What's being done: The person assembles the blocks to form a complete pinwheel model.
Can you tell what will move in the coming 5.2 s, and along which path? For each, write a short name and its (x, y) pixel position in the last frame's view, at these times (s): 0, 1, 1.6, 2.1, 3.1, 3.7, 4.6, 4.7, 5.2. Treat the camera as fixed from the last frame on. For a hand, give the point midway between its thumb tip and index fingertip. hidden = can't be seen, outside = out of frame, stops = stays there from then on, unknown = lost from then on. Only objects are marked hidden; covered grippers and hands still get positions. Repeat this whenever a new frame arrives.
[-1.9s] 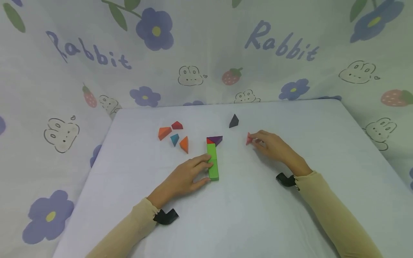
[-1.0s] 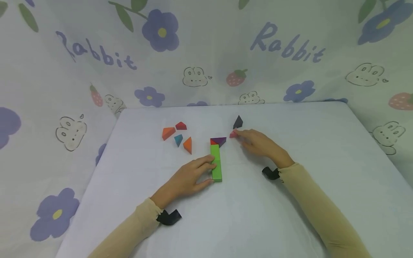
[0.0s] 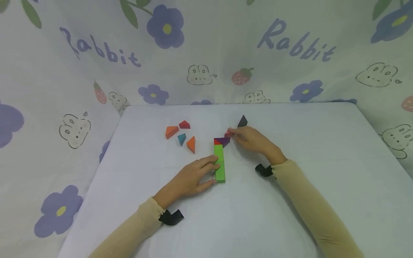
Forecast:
small pink triangle block: (228, 134) (219, 134) stops
right hand: (228, 135) (219, 138) (218, 139) (218, 139) (217, 140) (215, 144) (240, 126) (241, 127) (238, 128)

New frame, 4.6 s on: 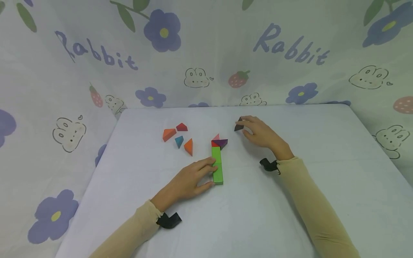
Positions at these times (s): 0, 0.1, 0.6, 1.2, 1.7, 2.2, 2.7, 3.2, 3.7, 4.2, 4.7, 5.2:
dark gray triangle block: (239, 125) (239, 125) (237, 124) (234, 124) (232, 125) (227, 125) (222, 126) (217, 129) (214, 131) stops
right hand: (237, 128) (238, 128) (235, 130) (233, 131) (231, 131) (226, 130) (220, 131) (214, 135) (212, 138) (211, 139) stops

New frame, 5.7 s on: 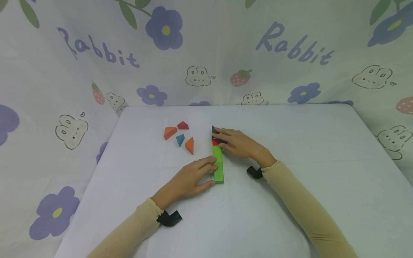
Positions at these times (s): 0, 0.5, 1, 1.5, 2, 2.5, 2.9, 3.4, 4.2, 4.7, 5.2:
small red triangle block: (183, 125) (183, 125) (183, 125) (183, 125) (183, 125) (183, 126) (188, 126) (198, 130) (206, 134) (210, 135) (210, 135)
left hand: (213, 177) (212, 177) (212, 177) (211, 176) (188, 140) (179, 129) (182, 130) (191, 132) (202, 138) (205, 141) (207, 140)
right hand: (212, 141) (212, 142) (213, 142) (212, 143) (216, 169) (215, 185) (218, 182) stops

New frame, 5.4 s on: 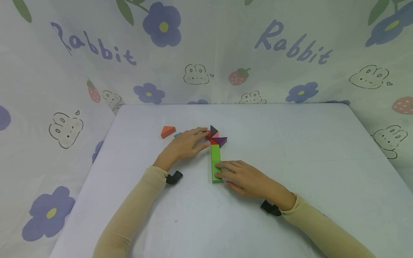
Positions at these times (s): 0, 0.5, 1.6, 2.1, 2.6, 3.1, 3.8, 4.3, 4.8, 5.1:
orange triangle block: (188, 146) (188, 146) (195, 140) (199, 138) (201, 138) stops
left hand: (205, 139) (194, 129) (189, 141) (192, 141) (194, 140) (195, 140) (194, 137) (174, 131) (182, 142) (181, 141)

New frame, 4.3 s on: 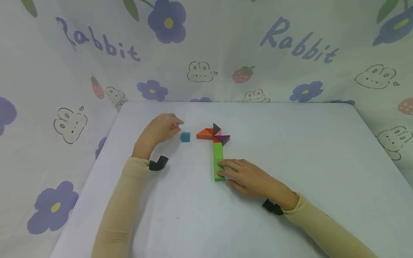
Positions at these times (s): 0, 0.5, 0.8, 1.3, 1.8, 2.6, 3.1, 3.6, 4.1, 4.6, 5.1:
small teal triangle block: (185, 137) (186, 137) (186, 135) (186, 137) (186, 137) (185, 134) (185, 141) (193, 145) (193, 145) (198, 142) (198, 140)
left hand: (177, 128) (185, 139) (184, 139) (183, 141) (183, 138) (181, 135) (179, 142) (188, 147) (186, 144) (192, 146) (190, 147)

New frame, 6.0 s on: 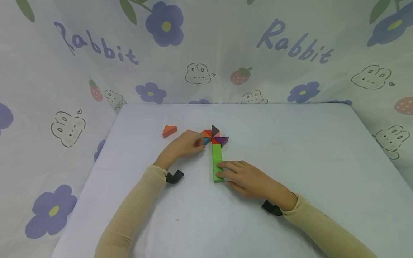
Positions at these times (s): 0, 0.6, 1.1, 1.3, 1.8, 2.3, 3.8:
orange triangle block: (169, 130) (169, 130) (169, 130) (169, 130) (169, 130) (170, 131) (207, 153)
left hand: (197, 148) (200, 147) (198, 146) (199, 147) (194, 142) (162, 129) (199, 164)

